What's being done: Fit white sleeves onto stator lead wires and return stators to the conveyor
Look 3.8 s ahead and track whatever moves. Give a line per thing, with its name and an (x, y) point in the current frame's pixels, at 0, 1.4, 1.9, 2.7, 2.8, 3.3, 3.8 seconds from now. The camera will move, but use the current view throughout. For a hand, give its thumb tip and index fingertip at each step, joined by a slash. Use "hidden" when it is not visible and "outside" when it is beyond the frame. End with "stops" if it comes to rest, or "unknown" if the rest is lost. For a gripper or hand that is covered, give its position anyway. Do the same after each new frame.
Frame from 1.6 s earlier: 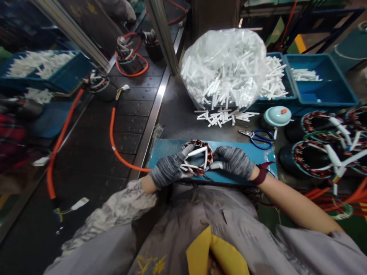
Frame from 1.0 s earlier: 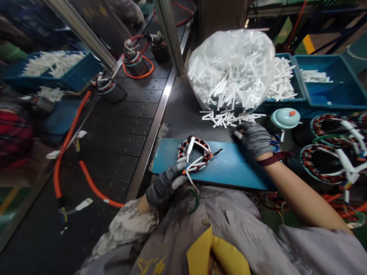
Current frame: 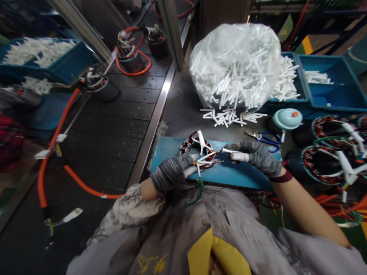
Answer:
short white sleeve: (228, 150) (213, 157) (212, 157) (223, 150) (224, 150) (223, 151) (223, 153)
short white sleeve: hidden hidden hidden hidden (243, 128) (223, 160) (213, 165)
left hand: (193, 167)/(198, 157) (195, 171)/(204, 162) (195, 171)/(202, 166) (199, 166)/(201, 150) (200, 167)/(204, 156) (199, 167)/(205, 159) (199, 171)/(208, 162)
right hand: (232, 155)/(225, 146) (220, 158)/(219, 157) (218, 154)/(221, 165) (240, 126)/(243, 120) (243, 134)/(245, 127) (228, 165)/(222, 158) (212, 162)/(221, 185)

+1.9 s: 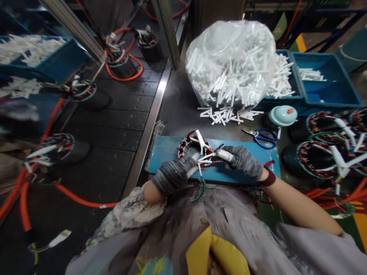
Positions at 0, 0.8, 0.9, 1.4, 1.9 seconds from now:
short white sleeve: (210, 155) (221, 148) (222, 148) (221, 149) (222, 151)
short white sleeve: hidden hidden (240, 126) (222, 158) (211, 164)
left hand: (193, 170)/(200, 165) (198, 165)/(199, 149) (198, 166)/(202, 154) (198, 166)/(204, 158) (198, 169)/(207, 161)
right hand: (216, 152)/(219, 163) (238, 124)/(240, 118) (240, 132)/(243, 124) (226, 162)/(221, 156) (210, 160)/(220, 183)

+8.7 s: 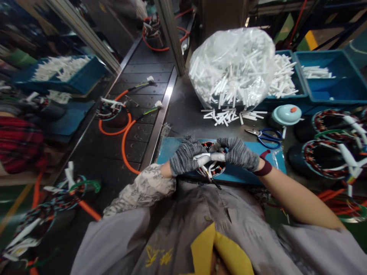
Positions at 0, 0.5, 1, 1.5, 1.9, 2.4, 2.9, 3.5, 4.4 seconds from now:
wound stator with orange cable: (210, 159) (211, 160) (201, 149) (199, 147) stops
short white sleeve: hidden hidden hidden (240, 125) (232, 146) (220, 149) (213, 147) (224, 149) (223, 148)
left hand: (209, 157)/(206, 157) (224, 160)/(220, 151) (209, 163)/(204, 141) (194, 161)/(197, 151) (194, 160)/(200, 152) (196, 161)/(201, 150) (199, 160)/(207, 147) (201, 161)/(206, 147) (204, 159)/(209, 152)
right hand: (209, 158)/(210, 153) (228, 156)/(227, 152) (229, 137)/(230, 134) (243, 133)/(244, 128) (238, 144)/(236, 143) (223, 152)/(217, 147) (217, 147)/(218, 161) unknown

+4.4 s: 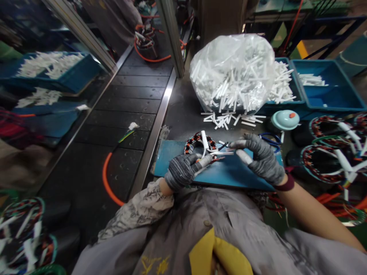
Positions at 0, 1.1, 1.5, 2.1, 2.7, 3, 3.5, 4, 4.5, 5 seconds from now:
wound stator with orange cable: (201, 150) (202, 149) (202, 150) (202, 151) (203, 153) (205, 158) (204, 153) (176, 152) (111, 134) (97, 116)
short white sleeve: (225, 153) (225, 150) (227, 151) (221, 151) (224, 157) (233, 168) (230, 155) (190, 142) (119, 120) (104, 96)
short white sleeve: hidden (217, 160) (218, 161) (219, 163) (219, 170) (225, 182) (222, 169) (178, 154) (113, 130) (106, 121)
left hand: (206, 164)/(211, 156) (207, 164)/(201, 150) (209, 167)/(205, 157) (209, 168)/(204, 158) (207, 167)/(207, 163) (208, 175)/(215, 175) (207, 168)/(206, 165) (175, 169)/(168, 158) (125, 141)/(114, 136) (138, 120)/(116, 107)
right hand: (237, 148)/(232, 143) (237, 151)/(229, 150) (225, 165)/(221, 157) (225, 152)/(221, 149) (227, 164)/(221, 160) (255, 161)/(253, 148) (240, 164)/(236, 160) stops

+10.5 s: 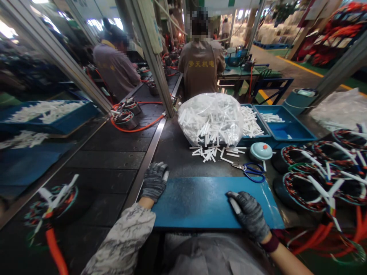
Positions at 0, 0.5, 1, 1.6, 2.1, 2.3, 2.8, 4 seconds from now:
left hand: (165, 172)/(168, 166) (165, 171)/(167, 166) (165, 171)/(168, 166) (166, 171)/(167, 166) (166, 171)/(167, 166) (166, 171)/(167, 166) (166, 172)/(168, 167) (161, 143)/(154, 136)

